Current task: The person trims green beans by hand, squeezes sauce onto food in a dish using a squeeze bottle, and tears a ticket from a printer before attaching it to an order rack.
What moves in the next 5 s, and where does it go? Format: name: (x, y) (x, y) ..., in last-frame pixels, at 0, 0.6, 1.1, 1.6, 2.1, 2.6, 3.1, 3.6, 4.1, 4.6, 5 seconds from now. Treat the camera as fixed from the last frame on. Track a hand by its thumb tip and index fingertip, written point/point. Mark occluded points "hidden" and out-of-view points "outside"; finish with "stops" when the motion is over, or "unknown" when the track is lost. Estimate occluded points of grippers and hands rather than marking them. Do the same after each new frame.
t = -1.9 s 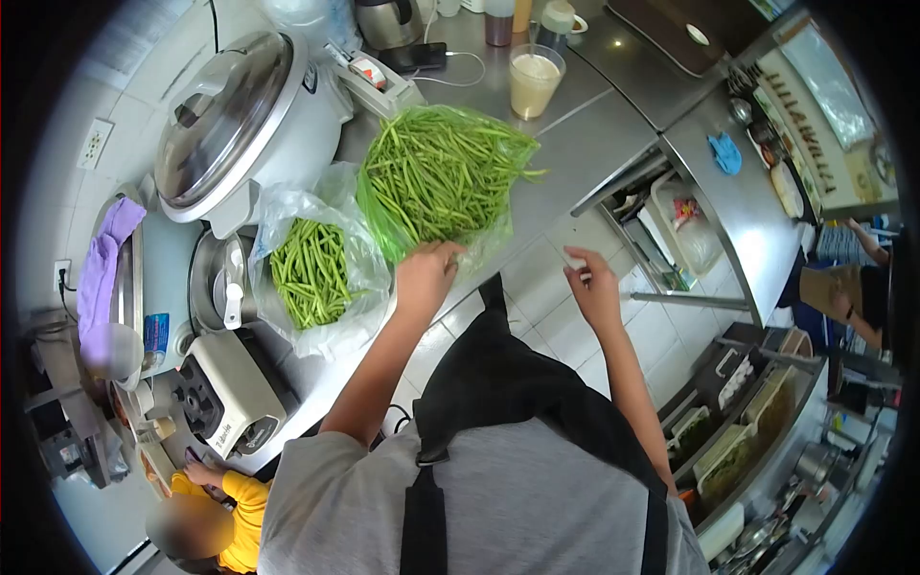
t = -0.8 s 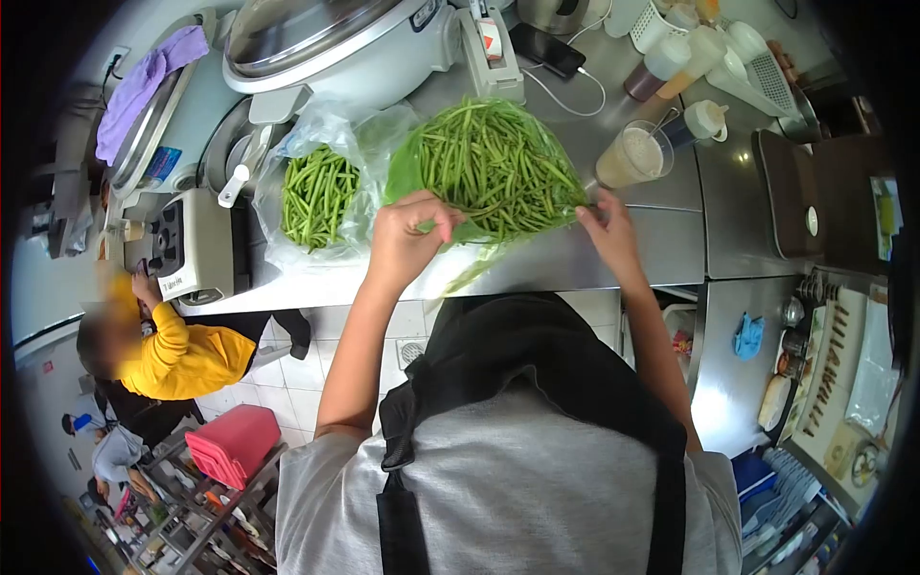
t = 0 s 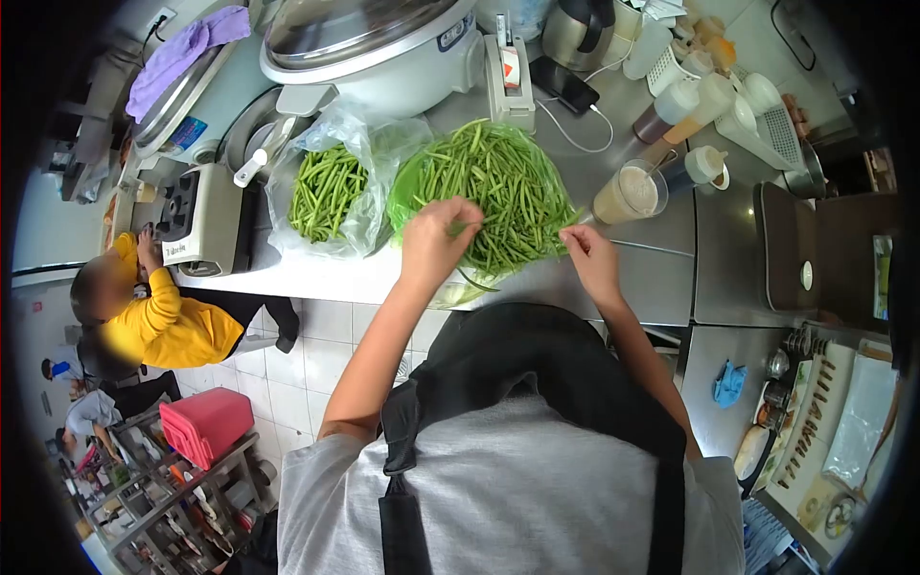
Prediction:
green plastic bag of green beans: (480, 198) (478, 191) (456, 183) (467, 194) (488, 201) (494, 199) (495, 197) (494, 188) (498, 187) (498, 191) (506, 194)
plastic cup of milky drink with straw: (630, 194) (630, 194) (630, 194) (630, 194) (630, 194) (630, 193) (631, 148) stops
handful of green beans: hidden hidden hidden hidden hidden hidden hidden hidden hidden (521, 181) (507, 166)
left hand: (473, 232)/(471, 221) (474, 202)/(477, 187) (479, 211)/(484, 190) (513, 219)/(533, 200) (495, 202)/(513, 194) (517, 210)/(549, 174) (518, 203)/(536, 180) (541, 211)/(554, 204) (534, 219)/(563, 195) (510, 200)/(539, 196) (520, 171)/(520, 163)
right hand: (562, 235)/(566, 227) (551, 248)/(560, 224) (523, 219)/(517, 192) (553, 214)/(562, 217) (580, 221)/(587, 223) (602, 205)/(640, 198) (606, 168)/(643, 159) (571, 246)/(570, 238) (581, 226)/(573, 220) (584, 240)/(582, 239) (598, 226)/(596, 225)

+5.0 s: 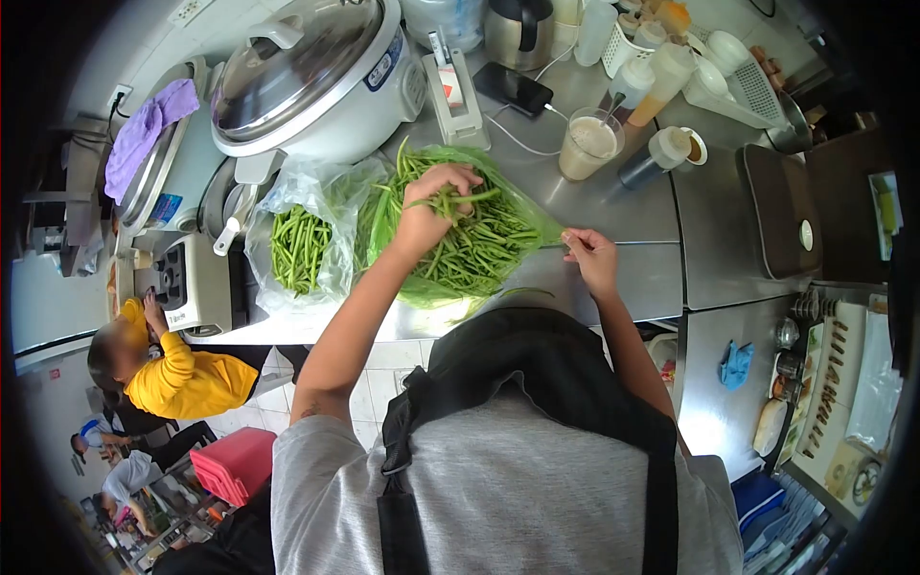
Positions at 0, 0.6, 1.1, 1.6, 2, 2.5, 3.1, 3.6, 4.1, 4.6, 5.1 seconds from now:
green plastic bag of green beans: (457, 227) (447, 224) (447, 224) (435, 222) (432, 225) (442, 232) stops
handful of green beans: (451, 200) (390, 197) hidden hidden hidden hidden hidden hidden hidden hidden hidden
green bean: hidden hidden hidden hidden hidden hidden (461, 213) (460, 235) (448, 235) (439, 251) (456, 271)
left hand: (467, 201)/(463, 195) (406, 199)/(397, 185) (419, 241)/(410, 198) (425, 261)/(392, 214) (407, 242)/(391, 197) (454, 180)/(448, 175) (449, 219)/(446, 205) (452, 204)/(456, 196) (435, 212)/(429, 198) (419, 231)/(409, 218) (444, 280)/(448, 264)
right hand: (566, 233)/(565, 231) (539, 293)/(541, 279) (496, 222)/(496, 211) (467, 196)/(459, 185) (482, 213)/(476, 201) (505, 186)/(499, 169) (476, 217)/(482, 222) (481, 212)/(475, 232) (465, 250)/(459, 273) (467, 270)/(470, 286) (475, 280)/(489, 290)

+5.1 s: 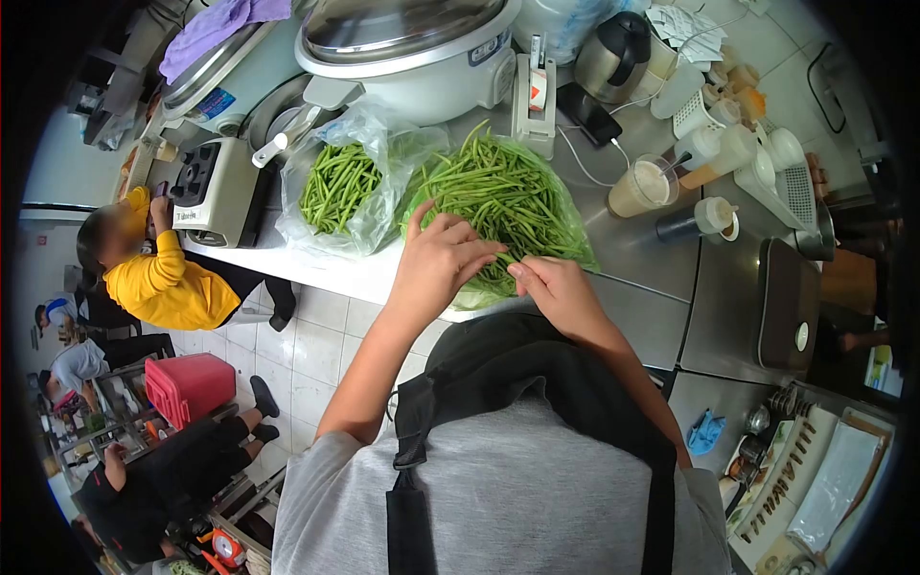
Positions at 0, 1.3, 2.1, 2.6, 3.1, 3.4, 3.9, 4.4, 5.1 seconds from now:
clear plastic bag of trimmed beans: (344, 184) (338, 180) (359, 174) stops
green bean: hidden hidden (527, 251) (501, 241) (474, 231) (481, 215) (466, 222) (439, 217) hidden
left hand: (490, 261)/(498, 247) (426, 140)/(400, 118) (522, 260)/(527, 244) (492, 211)/(504, 214) (471, 200)/(481, 206) (488, 204)/(493, 197) (473, 201)/(478, 189) (441, 184)/(451, 174) (315, 184)/(302, 182)
right hand: (519, 270)/(526, 285) (555, 234)/(567, 234) (545, 254)/(565, 270) (518, 243)/(497, 262) (489, 265)/(494, 279) (490, 259)/(483, 268) (474, 263)/(489, 261) (508, 236)/(501, 247) (430, 146)/(439, 139)

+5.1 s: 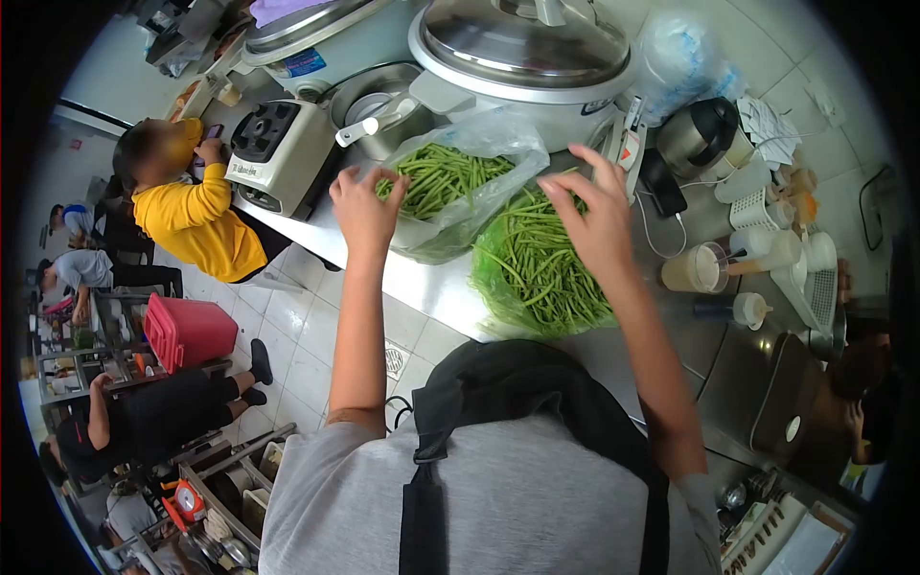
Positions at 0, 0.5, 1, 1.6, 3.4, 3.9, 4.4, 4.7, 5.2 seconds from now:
clear plastic bag of trimmed beans: (450, 184) (411, 178) (407, 187) (414, 192) (405, 184) stops
green bean: hidden hidden hidden hidden hidden (570, 216) (553, 192) (557, 240) (559, 334)
left hand: (405, 183)/(390, 176) (309, 177)/(323, 130) (312, 189)/(308, 138) (350, 180)/(349, 170) unknown
right hand: (547, 192)/(555, 187) (489, 127)/(477, 102) (505, 176)/(521, 152) (468, 166)/(484, 161) unknown

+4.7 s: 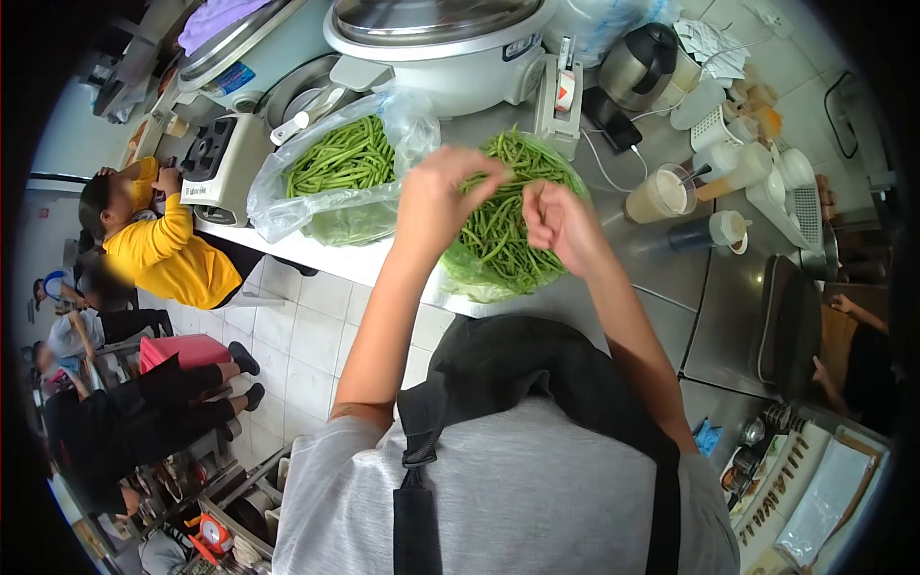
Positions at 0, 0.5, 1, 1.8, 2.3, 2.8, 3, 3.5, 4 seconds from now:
green bean: (486, 180) (516, 281) hidden hidden hidden hidden hidden hidden hidden
green bean: hidden hidden hidden (494, 217) (508, 216) (519, 217) (519, 215) (508, 214) (512, 222)
left hand: (496, 181)/(500, 174) (505, 289)/(508, 282) (457, 237)/(454, 225) (481, 218)/(481, 204) (502, 227)/(499, 214) (491, 223)/(504, 210) (490, 221)/(504, 208) (498, 222)/(504, 211) (511, 228)/(515, 221)
right hand: (546, 183)/(527, 201) (522, 287)/(519, 303) (559, 247)/(545, 256) (508, 231)/(510, 241) (530, 218)/(523, 234) (537, 217)/(523, 234) (533, 209)/(521, 231) (531, 207)/(525, 226) (540, 211)/(537, 232)

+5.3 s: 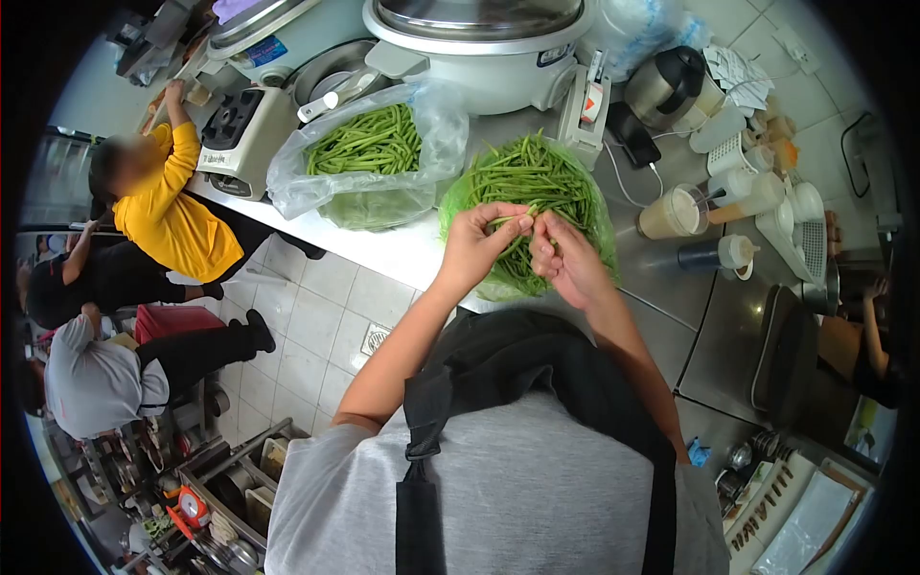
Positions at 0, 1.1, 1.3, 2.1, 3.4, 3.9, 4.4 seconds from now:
green bean: hidden (524, 237) (535, 228) (549, 213) (551, 222) (542, 243) (524, 230)
left hand: (520, 218)/(525, 209) (514, 248)/(508, 235) (527, 237)/(522, 226) (538, 225)/(532, 215) (535, 227)/(540, 212) (533, 251)/(540, 242) (521, 208)/(528, 206)
right hand: (546, 219)/(538, 233) (543, 237)/(546, 231) (557, 232)/(564, 229) (567, 213)/(568, 216) (561, 230)/(572, 233) (564, 241)/(559, 252) (526, 249)/(506, 257)

